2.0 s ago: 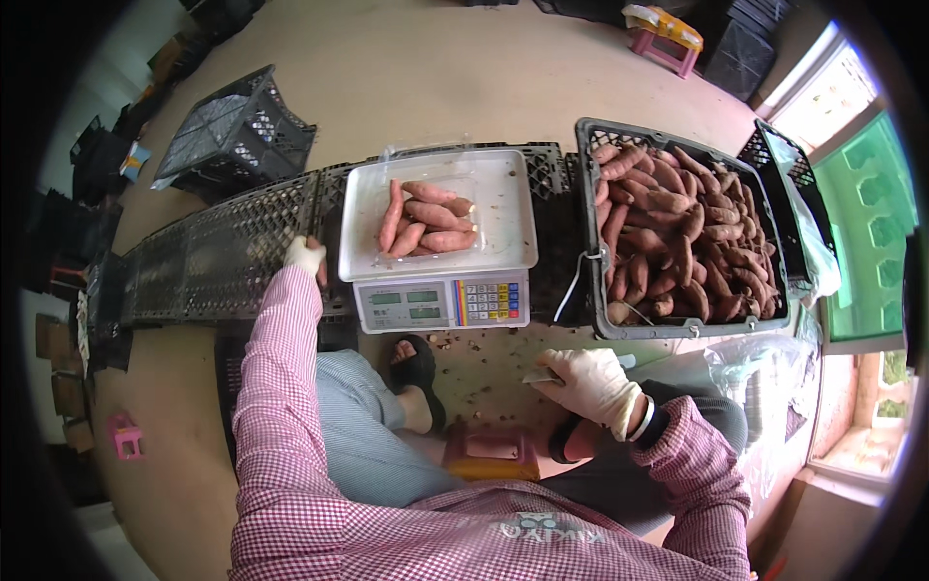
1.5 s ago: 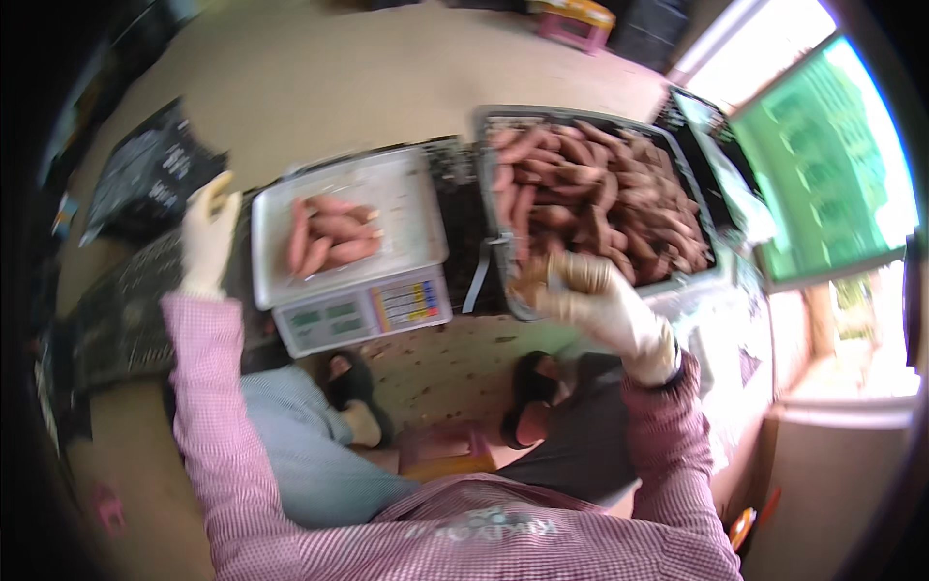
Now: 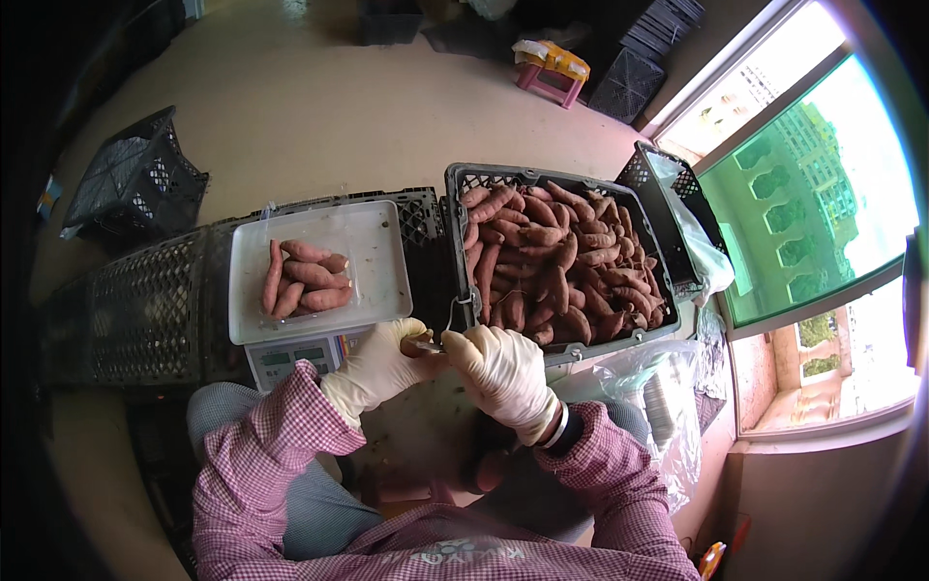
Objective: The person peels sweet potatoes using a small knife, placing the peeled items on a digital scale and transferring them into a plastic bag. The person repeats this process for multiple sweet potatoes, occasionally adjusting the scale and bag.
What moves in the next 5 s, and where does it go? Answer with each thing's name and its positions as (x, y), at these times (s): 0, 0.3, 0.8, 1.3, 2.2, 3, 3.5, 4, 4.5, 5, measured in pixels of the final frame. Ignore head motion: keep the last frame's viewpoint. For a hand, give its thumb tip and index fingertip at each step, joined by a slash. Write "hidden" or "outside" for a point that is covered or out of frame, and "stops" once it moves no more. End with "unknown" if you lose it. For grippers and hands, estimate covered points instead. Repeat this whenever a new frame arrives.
small knife: (427, 346) (417, 353) (444, 309) (419, 317) (491, 302) (309, 254) (383, 186) (394, 262) (386, 272) (386, 273)
short plump sweet potato: (417, 344) (422, 342) (399, 302) (406, 312) (340, 269) stops
left hand: (447, 362)/(439, 353) (446, 364)/(441, 344) (389, 264)/(410, 286) (398, 277)/(417, 295) (174, 192)/(188, 187) (279, 271)/(285, 247) (230, 214)/(232, 230) (293, 311)/(297, 318) (297, 327)/(294, 322) (296, 331)/(296, 323)
right hand: (457, 354)/(449, 335) (449, 358)/(445, 342) (459, 321)/(462, 314) (443, 320)/(440, 309) (479, 296)/(482, 293) (307, 254)/(300, 244) (372, 175)/(362, 188) (377, 280)/(376, 269) (378, 297)/(376, 294) (380, 294)/(379, 301)

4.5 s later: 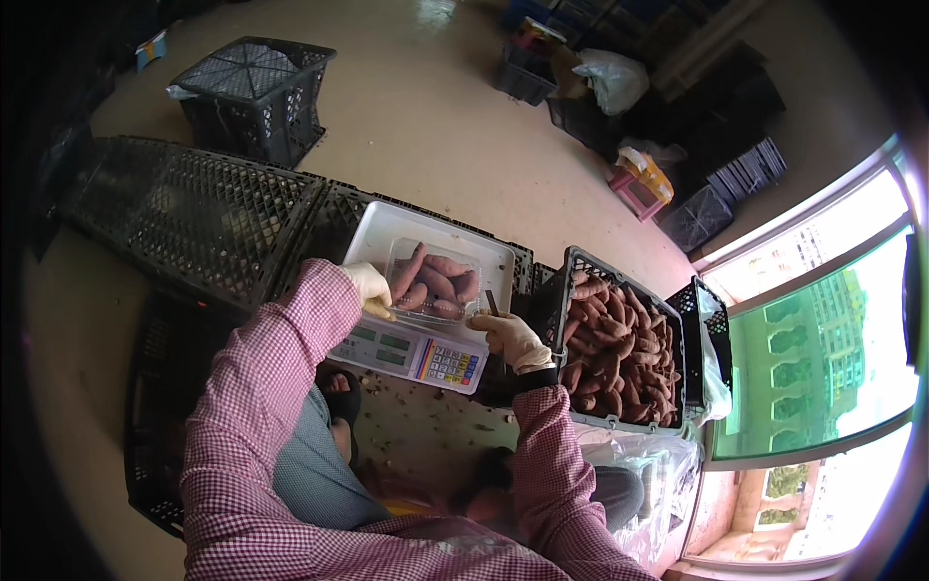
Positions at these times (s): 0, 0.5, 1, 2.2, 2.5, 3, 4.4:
small knife: (492, 304) (494, 305) (498, 299) (557, 299) (522, 305) (537, 378) (533, 404)
clear plastic clamshell box of sweet potatoes: (434, 283) (439, 283) (443, 285) (525, 211) (277, 249) (166, 402) (190, 394)
short plump sweet potato: (466, 286) (466, 286) (466, 286) (554, 260) (340, 278) hidden hidden
left hand: (383, 312)/(380, 306) (382, 315)/(383, 307) (398, 286)/(398, 284) (455, 173)/(474, 164) (249, 232)/(271, 206) (171, 397)/(148, 402) (192, 392)/(190, 411)
right hand: (478, 321)/(473, 317) (481, 319)/(478, 324) (479, 318)/(479, 319) (512, 299)/(523, 287) (486, 326)/(487, 308) (520, 399)/(514, 399) (523, 407)/(519, 411)

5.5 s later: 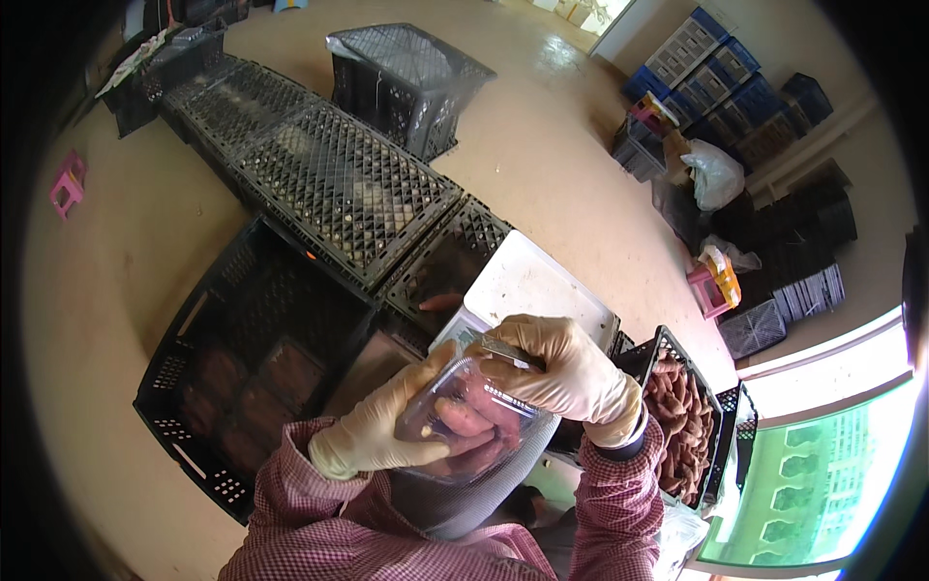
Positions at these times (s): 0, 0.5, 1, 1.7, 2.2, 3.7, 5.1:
small knife: (505, 350) (501, 352) (581, 391) (633, 415) hidden hidden hidden
clear plastic clamshell box of sweet potatoes: (467, 418) (470, 422) (320, 320) (243, 336) hidden hidden hidden
tapered sweet potato: (440, 302) (440, 302) (440, 302) (440, 302) (432, 304) (616, 325) hidden
large clear plastic bag of boxes: (682, 535) (682, 535) (682, 535) (682, 535) (682, 535) (657, 565) (700, 545)
left hand: (449, 450)/(454, 346) (473, 450)/(466, 341) (302, 317)/(303, 302) (260, 341)/(254, 330) (406, 289)/(419, 272) (580, 269)/(578, 270) (545, 341)/(551, 301)
right hand: (487, 377)/(475, 352) (486, 379)/(477, 367) (567, 329)/(558, 315) (631, 430)/(623, 431) (665, 576)/(660, 580) outside (656, 442)/(657, 446)

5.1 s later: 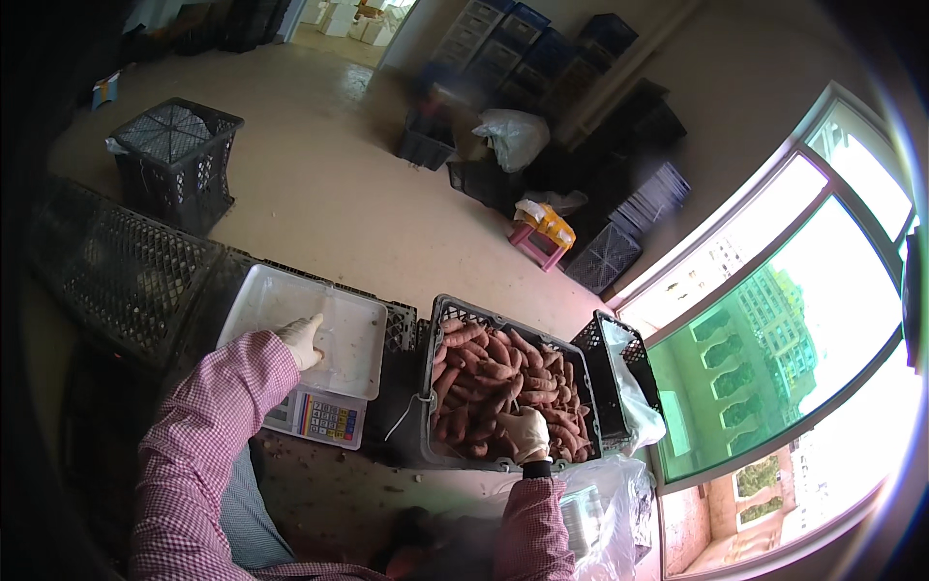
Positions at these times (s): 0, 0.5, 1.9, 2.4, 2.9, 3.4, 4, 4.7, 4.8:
small knife: hidden (486, 399) hidden (514, 424) (449, 408) (399, 417) (399, 406) (484, 376) (513, 385)
clear plastic clamshell box: (298, 322) (321, 332) stops
small sweet potato: hidden hidden hidden (515, 434) (429, 406) (399, 413) (386, 387) (301, 316) (303, 326)
left hand: (323, 359)/(317, 317) (330, 347)/(328, 322) (337, 359)/(351, 336) (347, 375)/(362, 358) (420, 407)/(424, 408) (391, 435)/(405, 409) (373, 374)/(375, 380) (304, 328)/(304, 309) (306, 344)/(308, 319)
right hand: (504, 412)/(512, 414) (485, 400)/(478, 412) (342, 475)/(352, 467) (503, 440)/(518, 441) (429, 420)/(425, 418) (412, 435)/(416, 426) (406, 422)/(410, 417) (471, 387)/(487, 391) (500, 391)/(514, 399)

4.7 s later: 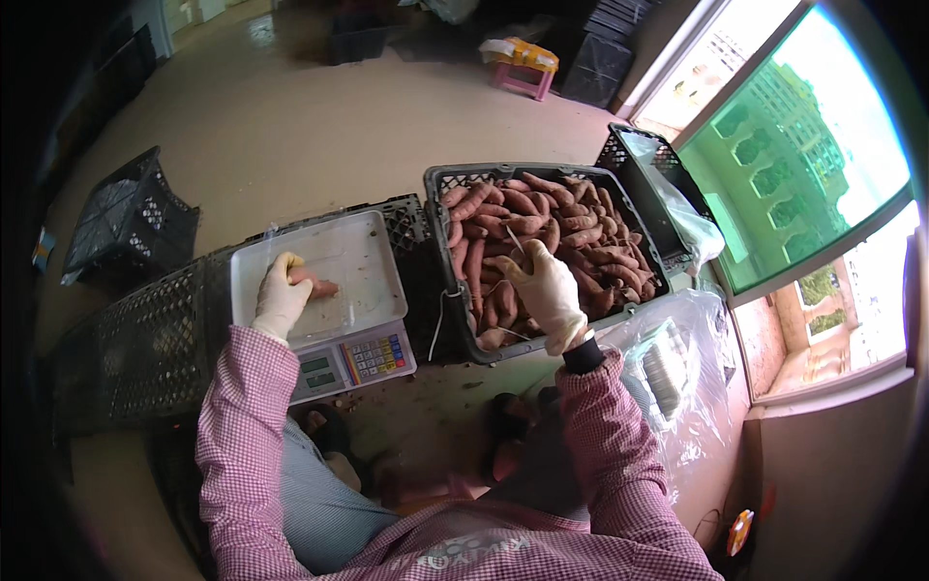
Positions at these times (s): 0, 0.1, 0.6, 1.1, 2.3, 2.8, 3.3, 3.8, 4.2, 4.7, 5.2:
small knife: (515, 243) (553, 240) hidden hidden (515, 281) (483, 298) (508, 250) (517, 264) (472, 293) (520, 253) (444, 304)
small sweet potato: (296, 276) (303, 285) (274, 296) stops
long curved sweet potato: (549, 238) (549, 238) (559, 248) (476, 344) (442, 316) (441, 318) (403, 295) (430, 305) (446, 316) (388, 275) (417, 290)
small stubby sweet potato: hidden hidden hidden hidden hidden hidden hidden (468, 290) (467, 296) (458, 249) (437, 284)
left hand: (310, 282)/(302, 264) (320, 296)/(310, 271) (348, 318)/(343, 267) (475, 317)/(478, 271) (406, 294)/(405, 302) (437, 319)/(446, 331) (412, 294)/(414, 305) (457, 309)/(452, 273) (462, 316)/(463, 289) (441, 283)/(431, 252) (451, 309)/(448, 288)
right hand: (505, 262)/(525, 258) (541, 251)/(559, 254) (540, 243)/(546, 257) (471, 325)/(458, 293) (492, 303)/(476, 303) (489, 290)/(476, 287) (517, 270)/(525, 263) (488, 275)/(483, 270) (490, 298)/(483, 283) (485, 262)/(473, 269) (463, 306)/(466, 286)

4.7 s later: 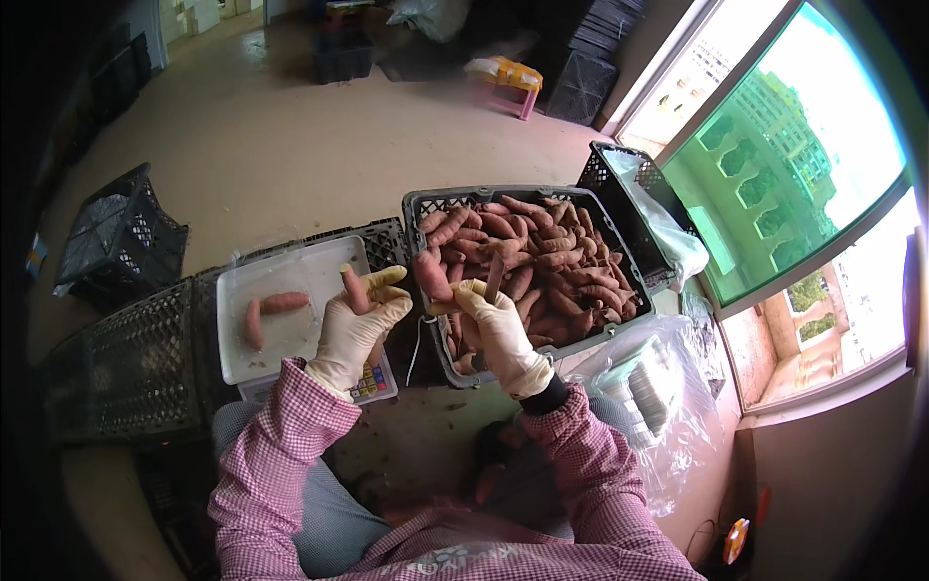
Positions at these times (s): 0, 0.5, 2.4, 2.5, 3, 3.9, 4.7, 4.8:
small knife: (493, 279) (419, 331) hidden hidden (479, 315) (448, 293) (517, 280) (514, 284)
long curved sweet potato: (360, 305) (388, 318) (280, 335) stops
small stubby sweet potato: (431, 276) (411, 311) (289, 315) stops
long pointed sweet potato: hidden hidden (536, 275) (533, 269) (440, 293) (388, 293) (253, 276) (261, 280)
left hand: (414, 311)/(406, 279) (426, 335)/(423, 314) (416, 378)/(402, 378) (437, 352)/(422, 355) (448, 315)/(449, 317) (379, 272)/(407, 275) (275, 273)/(275, 275) (280, 281)/(271, 279)
right hand: (458, 289)/(447, 295) (438, 332)/(440, 313) (530, 285)/(532, 286) (526, 286)/(530, 278) (480, 314)/(460, 306) (448, 300)/(445, 297) (511, 288)/(527, 289) (512, 292)/(529, 291)

